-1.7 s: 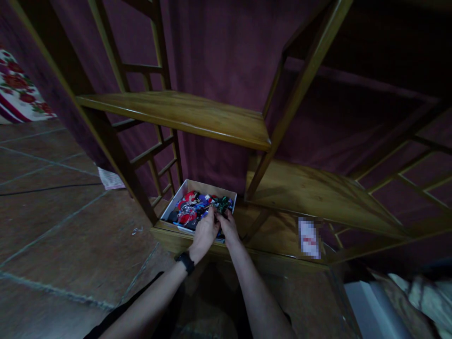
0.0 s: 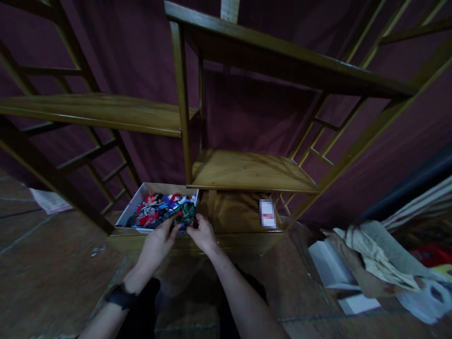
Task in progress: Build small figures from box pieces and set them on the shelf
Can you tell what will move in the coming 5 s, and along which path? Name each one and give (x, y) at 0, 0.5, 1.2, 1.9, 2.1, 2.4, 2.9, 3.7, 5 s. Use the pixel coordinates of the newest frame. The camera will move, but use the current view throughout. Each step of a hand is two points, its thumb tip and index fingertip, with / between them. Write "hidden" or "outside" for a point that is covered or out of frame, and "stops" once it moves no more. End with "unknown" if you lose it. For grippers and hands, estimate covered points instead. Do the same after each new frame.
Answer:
green dinosaur figure: (187, 214) (195, 232) (205, 265) (194, 255) (193, 252) (195, 246) (187, 245) (193, 248) (194, 244)
left hand: (181, 226)/(180, 217) (184, 251)/(187, 245) (183, 289)/(193, 274) (182, 278)/(187, 264) (183, 273)/(188, 260) (190, 266)/(193, 249) (183, 261)/(183, 262) (184, 268)/(183, 261) (183, 265)/(188, 253)

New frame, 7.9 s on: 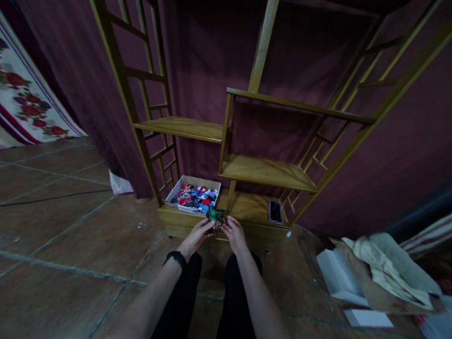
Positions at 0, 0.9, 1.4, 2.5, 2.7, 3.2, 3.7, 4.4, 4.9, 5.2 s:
green dinosaur figure: (215, 216) (214, 216) (222, 217) (220, 217) (222, 218) (221, 220) (222, 221) (224, 224) (220, 220) (220, 218)
left hand: (214, 223)/(216, 221) (218, 226)/(218, 221) (222, 236)/(227, 225) (216, 226)/(216, 223) (217, 227)/(215, 224) (218, 229)/(218, 230) (210, 235)/(217, 223) (211, 237)/(218, 222) (215, 233)/(216, 234) (214, 230)/(215, 224)
right hand: (230, 221)/(230, 219) (222, 224)/(222, 218) (221, 226)/(223, 218) (221, 226)/(221, 224) (220, 227)/(222, 226) (221, 227)/(223, 223) (219, 226)/(221, 219) (221, 228)/(223, 220) (221, 229)/(223, 226) (220, 229)/(220, 227)

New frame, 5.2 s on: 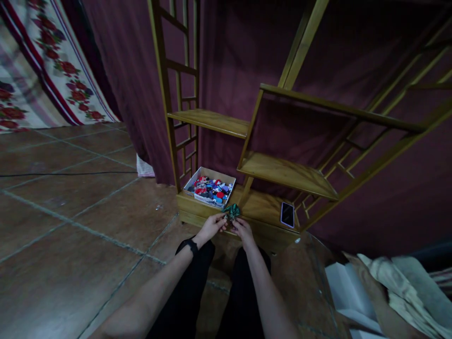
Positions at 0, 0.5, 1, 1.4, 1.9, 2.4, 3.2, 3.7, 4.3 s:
left hand: (228, 221)/(228, 216) (229, 226)/(226, 221) (230, 230)/(223, 222) (230, 229)/(223, 222) (227, 229)/(227, 221) (224, 228)/(231, 221) (225, 224)/(223, 222) stops

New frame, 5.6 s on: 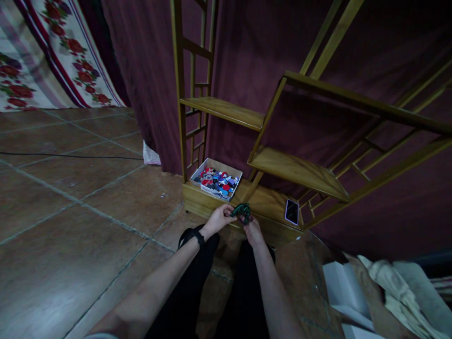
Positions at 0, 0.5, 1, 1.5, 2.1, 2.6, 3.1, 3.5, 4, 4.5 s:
left hand: (237, 220)/(234, 212) (238, 219)/(234, 214) (237, 220)/(235, 212) (230, 223)/(236, 216) (232, 223)/(236, 220) (231, 224)/(237, 220) (234, 221)/(231, 218) (239, 218)/(231, 217) (239, 220)/(238, 220) (245, 217)/(251, 218)
right hand: (242, 217)/(243, 215) (243, 217)/(243, 216) (241, 216)/(241, 214) (244, 219)/(243, 211) (247, 224)/(246, 210) (246, 223)/(247, 210) (245, 219)/(244, 213) (246, 222)/(245, 216) (260, 223)/(257, 217) (254, 222)/(249, 220)

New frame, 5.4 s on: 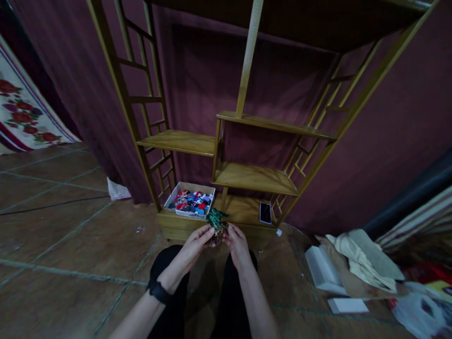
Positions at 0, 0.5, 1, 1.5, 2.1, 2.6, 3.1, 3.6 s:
green dinosaur figure: (217, 221) (221, 222) (221, 221) (212, 216) (228, 225) (228, 223) (221, 224) (223, 228)
left hand: (215, 230)/(222, 227) (219, 233)/(223, 225) (212, 232)/(215, 235) (211, 227)/(211, 234) (225, 238)/(221, 237) (226, 238)/(221, 235) (218, 236)/(214, 237) (216, 244)/(213, 244)
right hand: (230, 227)/(227, 225) (226, 233)/(226, 228) (217, 235)/(214, 234) (212, 239)/(209, 237) (228, 239)/(230, 232) (230, 236)/(232, 230) (225, 237)/(227, 230) (223, 239)/(222, 231)

